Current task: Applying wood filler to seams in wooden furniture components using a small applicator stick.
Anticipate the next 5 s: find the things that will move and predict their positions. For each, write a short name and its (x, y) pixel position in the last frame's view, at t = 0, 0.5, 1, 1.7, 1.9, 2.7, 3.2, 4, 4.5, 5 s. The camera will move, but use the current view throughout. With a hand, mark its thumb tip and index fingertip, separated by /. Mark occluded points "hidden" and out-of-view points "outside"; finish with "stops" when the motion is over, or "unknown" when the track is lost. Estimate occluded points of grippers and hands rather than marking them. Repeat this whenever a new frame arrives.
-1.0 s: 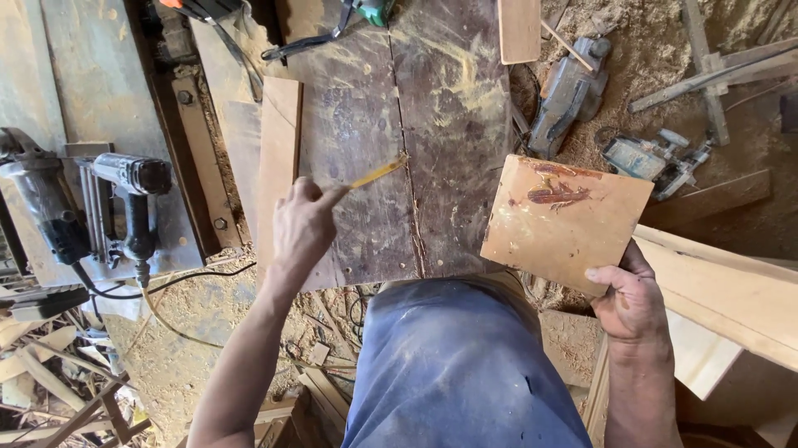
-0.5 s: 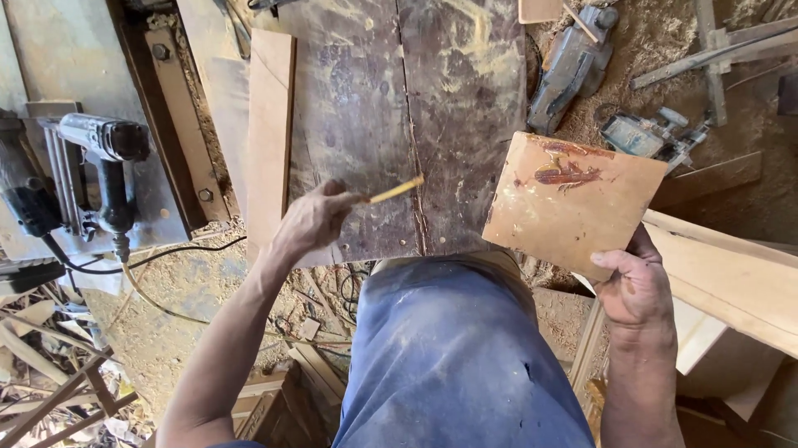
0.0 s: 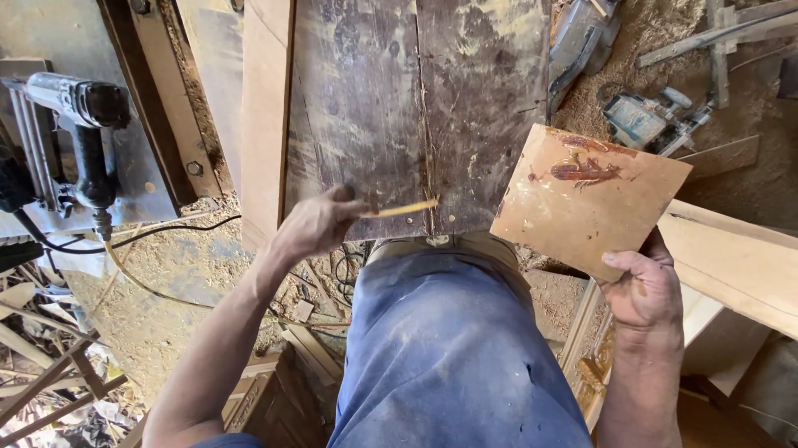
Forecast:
thin yellow applicator stick: (401, 209) (429, 199) (449, 178) (425, 159) (452, 167) (462, 156) (492, 160) (389, 77) (388, 78) (385, 101)
square wooden palette smeared with filler: (589, 202) (552, 205) (548, 195) (553, 202) (541, 204) (550, 193) (553, 186) (580, 186) (583, 189) (585, 190)
left hand: (359, 215)/(375, 209) (372, 215)/(394, 212) (397, 195)/(416, 186) (369, 174)/(387, 164) (386, 175)/(409, 170) (396, 174)/(419, 165) (422, 174)/(441, 164) (343, 108)/(361, 98) (331, 108)/(352, 93) (336, 122)/(354, 112)
right hand: (610, 258)/(630, 209) (581, 257)/(599, 214) (576, 253)/(595, 203) (589, 255)/(609, 196) (579, 258)/(596, 199) (584, 249)/(602, 193) (592, 236)/(605, 183) (608, 238)/(628, 188) (609, 239)/(630, 188) (612, 244)/(634, 194)

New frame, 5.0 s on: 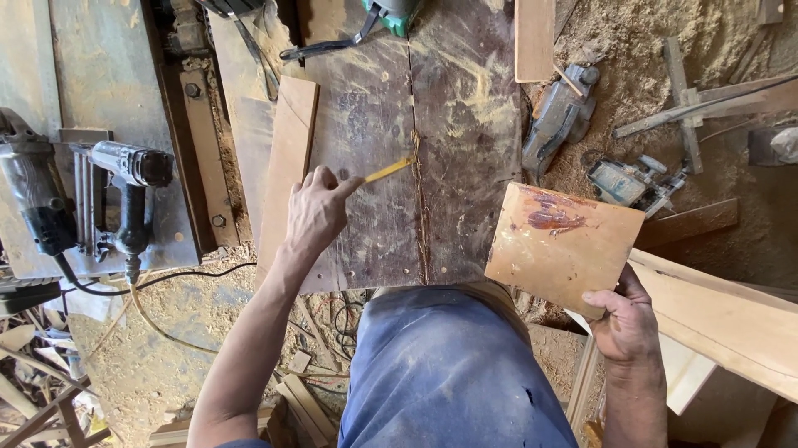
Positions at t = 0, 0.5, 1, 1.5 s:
thin yellow applicator stick: (387, 171) (391, 170) (391, 169) (392, 140)
left hand: (344, 187)/(360, 179) (356, 189)/(370, 184) (348, 188)/(363, 181) (357, 150)/(365, 146)

